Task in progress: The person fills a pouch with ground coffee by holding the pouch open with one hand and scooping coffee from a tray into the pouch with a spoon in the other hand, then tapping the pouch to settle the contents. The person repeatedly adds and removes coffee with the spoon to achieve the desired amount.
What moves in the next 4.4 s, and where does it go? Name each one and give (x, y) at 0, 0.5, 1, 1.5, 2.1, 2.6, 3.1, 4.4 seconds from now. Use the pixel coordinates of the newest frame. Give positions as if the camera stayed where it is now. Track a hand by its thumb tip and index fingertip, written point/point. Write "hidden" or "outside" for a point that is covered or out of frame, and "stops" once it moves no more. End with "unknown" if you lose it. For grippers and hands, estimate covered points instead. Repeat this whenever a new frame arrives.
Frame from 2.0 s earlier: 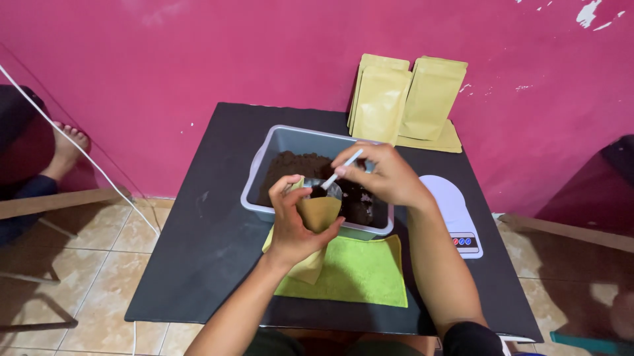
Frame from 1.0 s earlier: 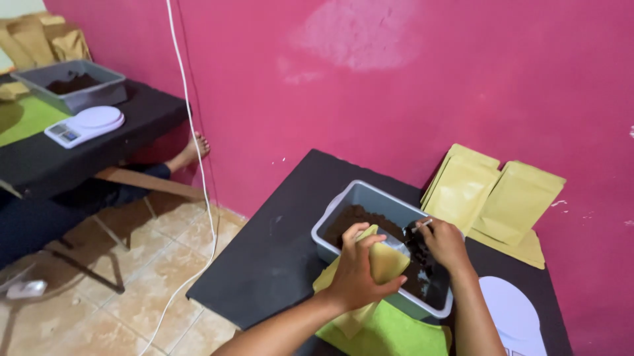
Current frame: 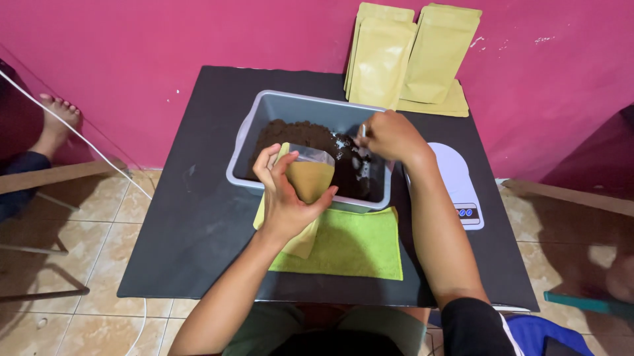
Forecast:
white plastic spoon: (361, 139) (354, 137) (342, 159) (366, 134) (361, 119) (325, 155) (324, 150) (355, 134)
left hand: (333, 191)/(291, 153) (332, 192)/(291, 154) (331, 192)/(291, 155) (332, 196)/(295, 161) stops
right hand: (365, 140)/(360, 141) (352, 133)/(353, 131) (344, 155)/(341, 158) (376, 120)/(372, 123) (381, 100)/(377, 103) (328, 157)/(319, 150) (328, 149)/(325, 140) (365, 132)/(354, 133)

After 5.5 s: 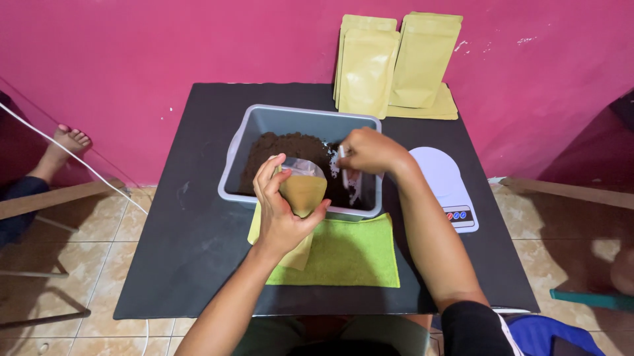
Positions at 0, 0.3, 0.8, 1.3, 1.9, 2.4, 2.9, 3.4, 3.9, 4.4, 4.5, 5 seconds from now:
white plastic spoon: (344, 170) (352, 148) (344, 175) (349, 150) (365, 123) (351, 124) (317, 163) stops
right hand: (339, 164)/(345, 168) (355, 140)/(351, 142) (347, 167)/(342, 172) (354, 135)/(353, 141) (382, 102)/(378, 108) (372, 101)/(367, 106) (320, 157)/(317, 156) (322, 162)/(316, 157) (326, 162)/(323, 158) (319, 161)/(318, 154) (323, 160)/(321, 156) (321, 151)/(326, 152)

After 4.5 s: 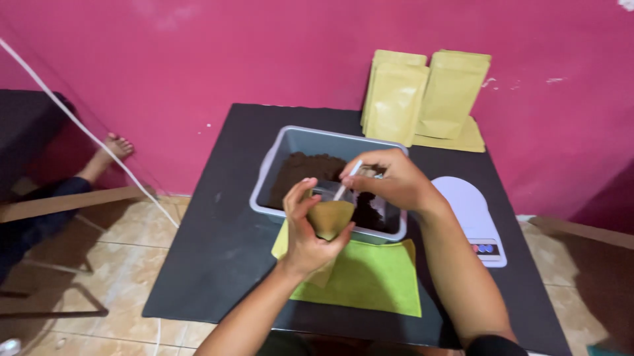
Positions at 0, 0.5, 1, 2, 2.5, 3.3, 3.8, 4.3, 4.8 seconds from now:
right hand: (349, 183)/(346, 179) (347, 174)/(351, 175) (349, 181)/(353, 180) (355, 181)/(353, 178) (350, 178)/(347, 176) (353, 173)/(350, 175) (351, 176)/(349, 174) (358, 173)/(360, 173) (359, 174)/(356, 174)

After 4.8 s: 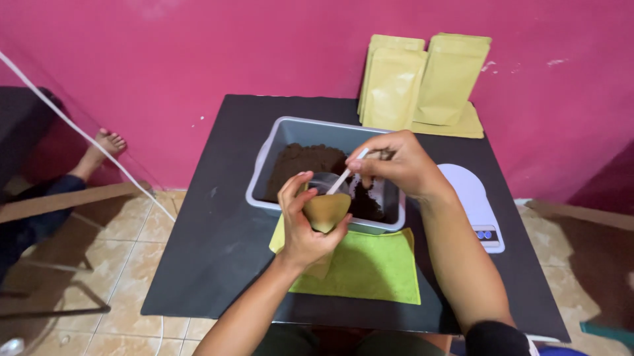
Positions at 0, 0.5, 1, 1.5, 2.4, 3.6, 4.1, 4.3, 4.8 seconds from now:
open kraft paper pouch: (328, 209) (332, 212) (324, 204) (319, 197) stops
white plastic spoon: (346, 174) (345, 174) (377, 141) (359, 149) (370, 157) (372, 171) (369, 183) (378, 175) (361, 178)
left hand: (348, 217)/(316, 189) (352, 219)/(319, 191) (345, 213)/(312, 187) (340, 202)/(305, 180) (338, 206)/(306, 183) stops
right hand: (355, 164)/(352, 165) (354, 161)/(350, 163) (401, 120)/(400, 119) (360, 146)/(360, 146) (374, 153)/(369, 151) (382, 168)/(373, 171) (374, 180)/(367, 180) (379, 175)/(380, 180) (367, 181)/(358, 181)

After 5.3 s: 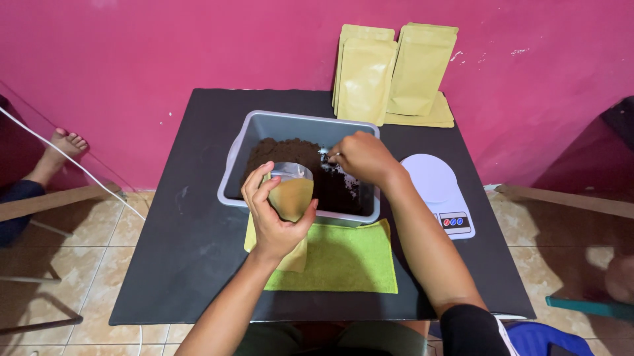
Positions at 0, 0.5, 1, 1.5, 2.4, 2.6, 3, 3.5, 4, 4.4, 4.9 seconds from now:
white plastic spoon: (332, 158) (335, 181) (325, 189) (333, 154) (341, 148) (330, 159) (352, 161) (352, 150) stops
right hand: (340, 157)/(329, 158) (345, 178)/(336, 182) (332, 188)/(322, 190) (341, 153)/(331, 155) (344, 149)/(338, 147) (335, 162)/(327, 160) (357, 160)/(349, 163) (361, 146)/(352, 147) (355, 149)/(352, 149) stops

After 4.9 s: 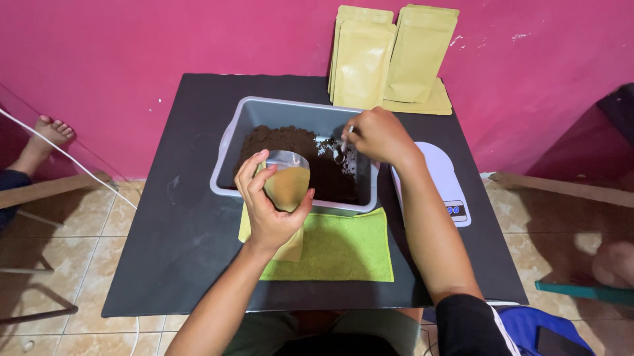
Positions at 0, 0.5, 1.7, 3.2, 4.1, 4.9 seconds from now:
white plastic spoon: (346, 140) (345, 136) (337, 142) (331, 164) (344, 132) (337, 127)
left hand: (310, 190)/(274, 166) (310, 190)/(274, 166) (310, 190)/(274, 167) (309, 190)/(274, 166) (313, 195)/(281, 170) (319, 200)/(287, 174)
right hand: (351, 136)/(346, 138) (347, 133)/(345, 134) (350, 140)/(334, 139) (330, 158)/(328, 159) (355, 119)/(349, 121) (362, 105)/(355, 108)

